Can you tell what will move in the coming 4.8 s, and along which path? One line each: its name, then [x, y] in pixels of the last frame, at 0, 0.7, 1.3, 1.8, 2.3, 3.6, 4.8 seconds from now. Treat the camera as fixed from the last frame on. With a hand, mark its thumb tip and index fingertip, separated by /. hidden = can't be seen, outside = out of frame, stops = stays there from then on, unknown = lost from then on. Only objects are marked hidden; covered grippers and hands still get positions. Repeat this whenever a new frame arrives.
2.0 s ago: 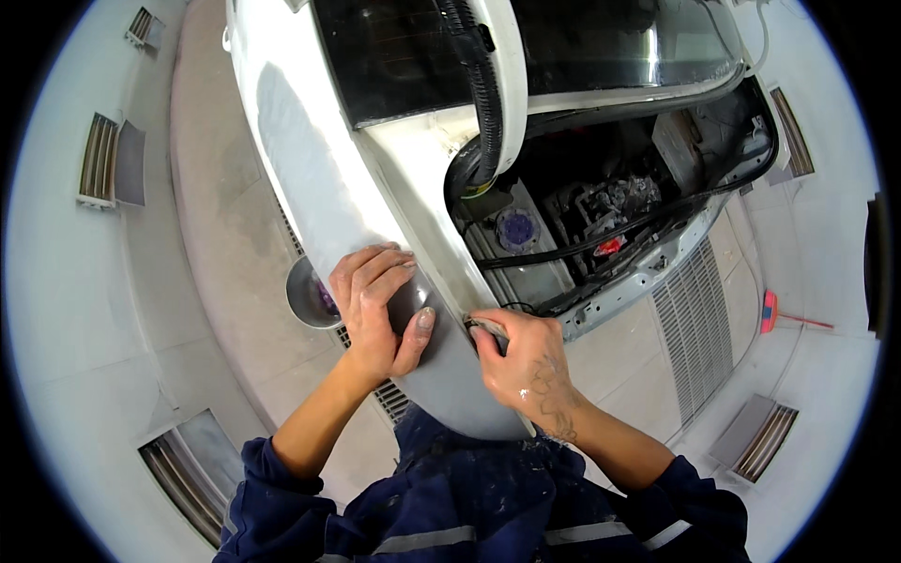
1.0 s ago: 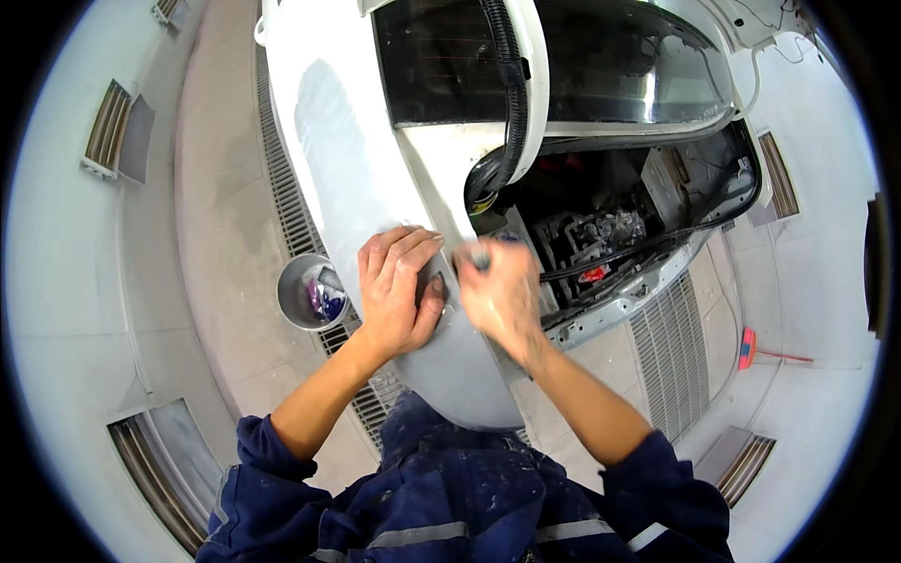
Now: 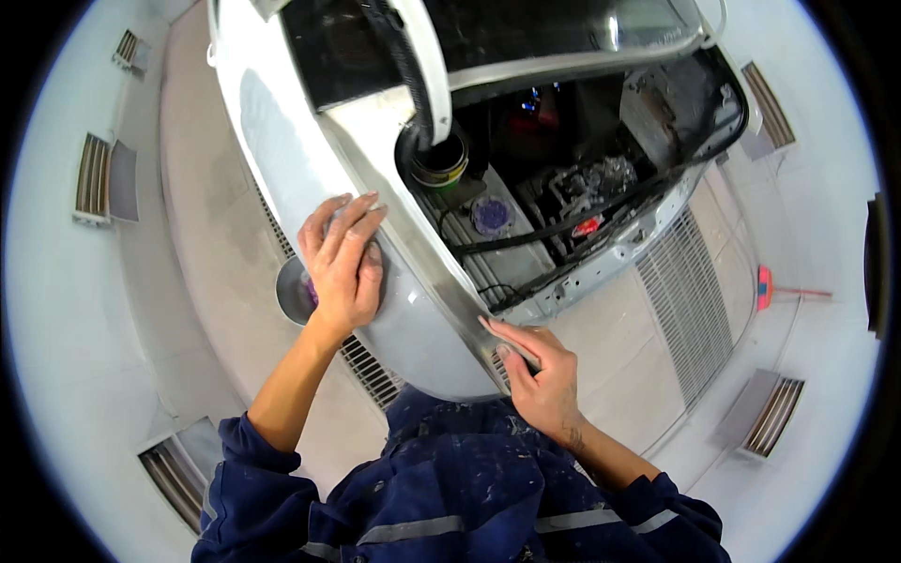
red sanding pad with grey face: [515, 350] [490, 378] [516, 366] [483, 364] [441, 319] [468, 381] [470, 369]
left hand: [368, 250]/[379, 213] [355, 248]/[362, 204] [430, 316]/[430, 265] [463, 371]/[454, 324] [412, 312]/[400, 272] [410, 321]/[394, 294] [390, 324]/[381, 300]
right hand: [495, 358]/[486, 331] [469, 389]/[471, 348] [513, 415]/[518, 384] [488, 398]/[489, 355] [464, 364]/[469, 326] [484, 412]/[476, 372] [466, 401]/[473, 358]

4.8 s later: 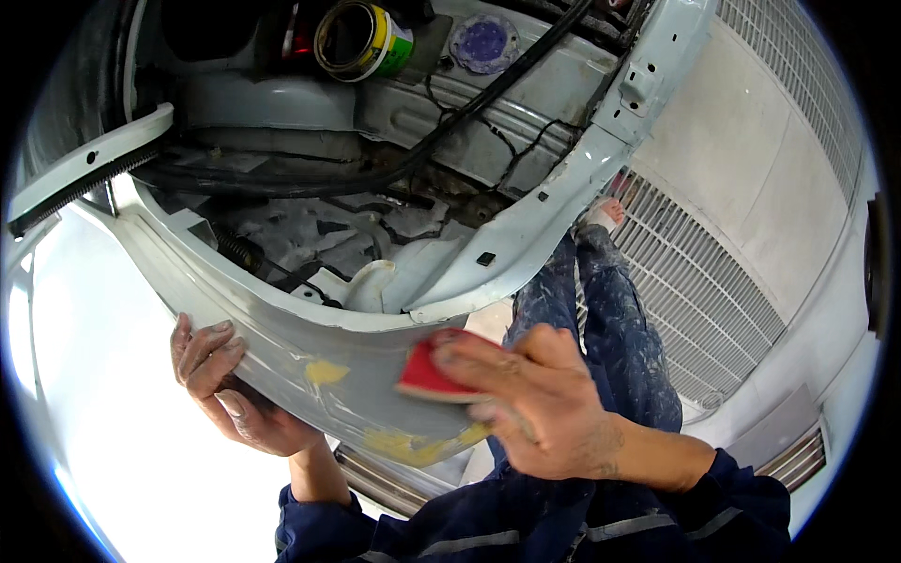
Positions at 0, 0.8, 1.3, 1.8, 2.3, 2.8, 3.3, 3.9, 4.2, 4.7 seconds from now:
red sanding pad with grey face: [439, 369] [507, 333] [435, 337] [433, 307] [467, 289] [529, 273] [485, 499] [511, 467] [514, 464] [482, 503]
left hand: [230, 397]/[240, 351] [238, 397]/[246, 353] [262, 411]/[251, 335] [241, 401]/[245, 322] [244, 399]/[250, 322] [243, 398]/[234, 320] [475, 562]/[494, 490] [499, 497]/[523, 491] [488, 491]/[507, 488] [479, 505]/[483, 506]
right hand: [448, 423]/[431, 353] [501, 383]/[483, 338] [460, 358]/[440, 329] [457, 330]/[435, 312] [478, 303]/[468, 291] [518, 305]/[527, 285] [485, 476]/[468, 500] [493, 465]/[488, 464] [495, 463]/[487, 461] [473, 495]/[461, 499]

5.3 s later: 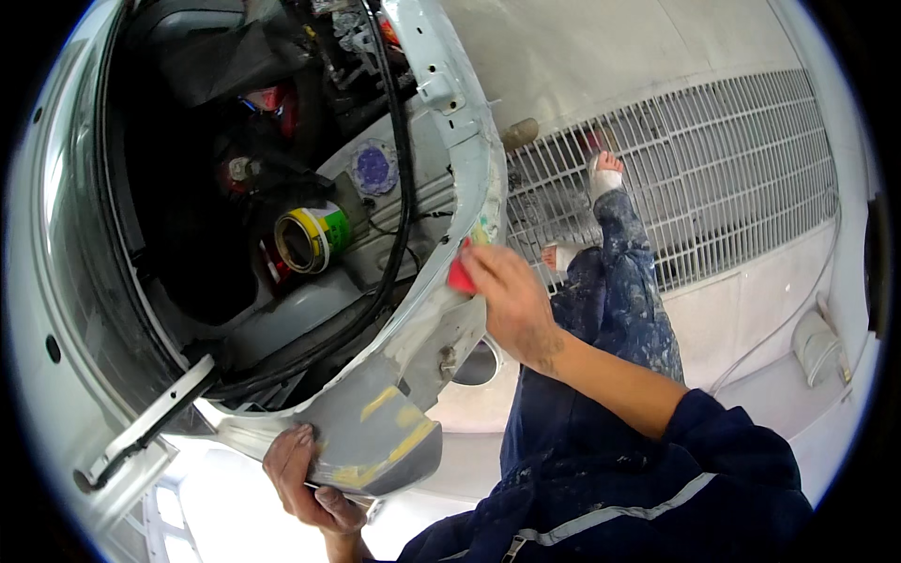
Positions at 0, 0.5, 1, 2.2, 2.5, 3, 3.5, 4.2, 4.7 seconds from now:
red sanding pad with grey face: [463, 272] [475, 239] [488, 211] [426, 338] [413, 367] [430, 409] [475, 430] [470, 456] [469, 505]
left hand: [323, 490]/[310, 446] [321, 491]/[307, 445] [318, 485]/[306, 441] [323, 494]/[301, 441] [320, 495]/[303, 441] [334, 500]/[319, 450] [347, 502]/[334, 460] [347, 518]/[338, 467] [346, 506]/[342, 467]
right hand: [490, 293]/[471, 258] [493, 252]/[480, 227] [507, 222]/[484, 203] [447, 338]/[432, 311] [435, 372]/[409, 363] [475, 401]/[417, 399] [510, 472]/[438, 437] [497, 463]/[427, 458] [520, 491]/[451, 491]

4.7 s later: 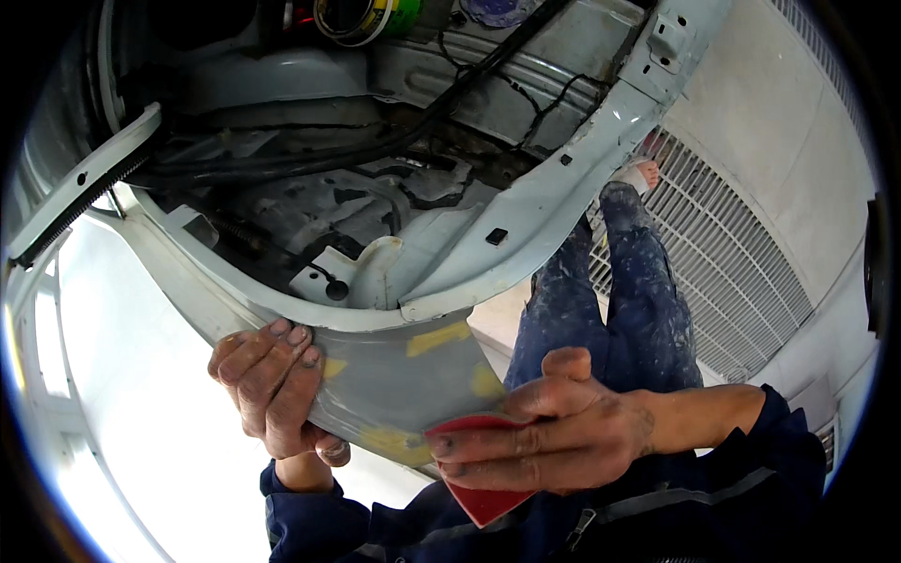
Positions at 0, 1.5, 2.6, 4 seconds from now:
red sanding pad with grey face: [481, 466] [393, 475] [430, 461] [405, 470]
left hand: [329, 432]/[320, 364] [330, 441]/[333, 369] [329, 425]/[321, 364] [311, 422]/[305, 368]
right hand: [523, 463]/[481, 456] [441, 472]/[395, 451] [479, 479]/[414, 453] [436, 450]/[391, 434]

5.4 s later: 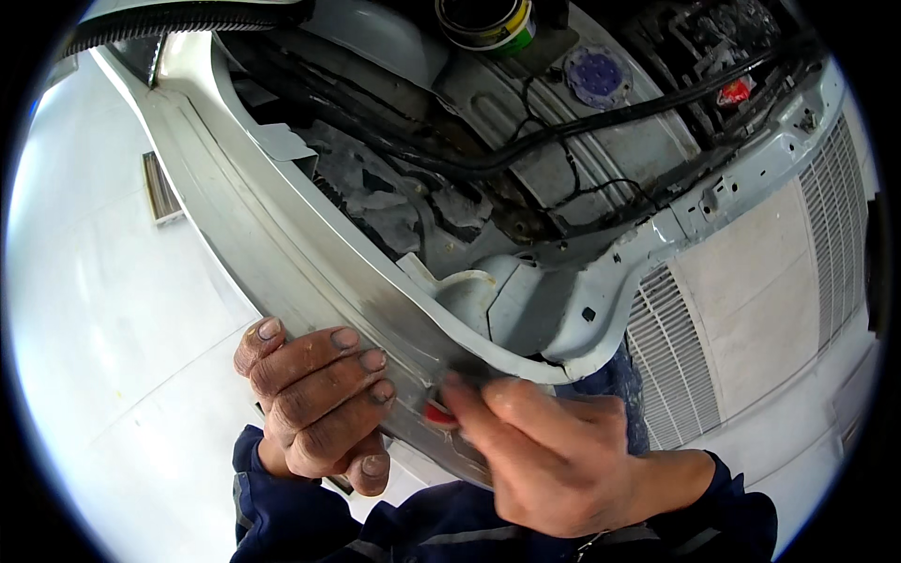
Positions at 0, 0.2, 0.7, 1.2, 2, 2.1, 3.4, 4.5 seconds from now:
red sanding pad with grey face: [442, 412] [442, 409] [472, 436] [518, 434] [470, 435] [468, 434] [439, 423] [351, 251]
left hand: [373, 451]/[375, 405] [370, 453]/[376, 402] [374, 451]/[373, 402] [375, 442]/[374, 396] [374, 445]/[383, 396] [374, 445]/[382, 396] [385, 437]/[391, 389] [379, 257]/[387, 256]
right hand: [498, 430]/[471, 397] [494, 432]/[468, 397] [500, 433]/[475, 405] [528, 460]/[534, 428] [492, 421]/[462, 396] [490, 423]/[459, 399] [514, 435]/[482, 408] [413, 204]/[423, 194]

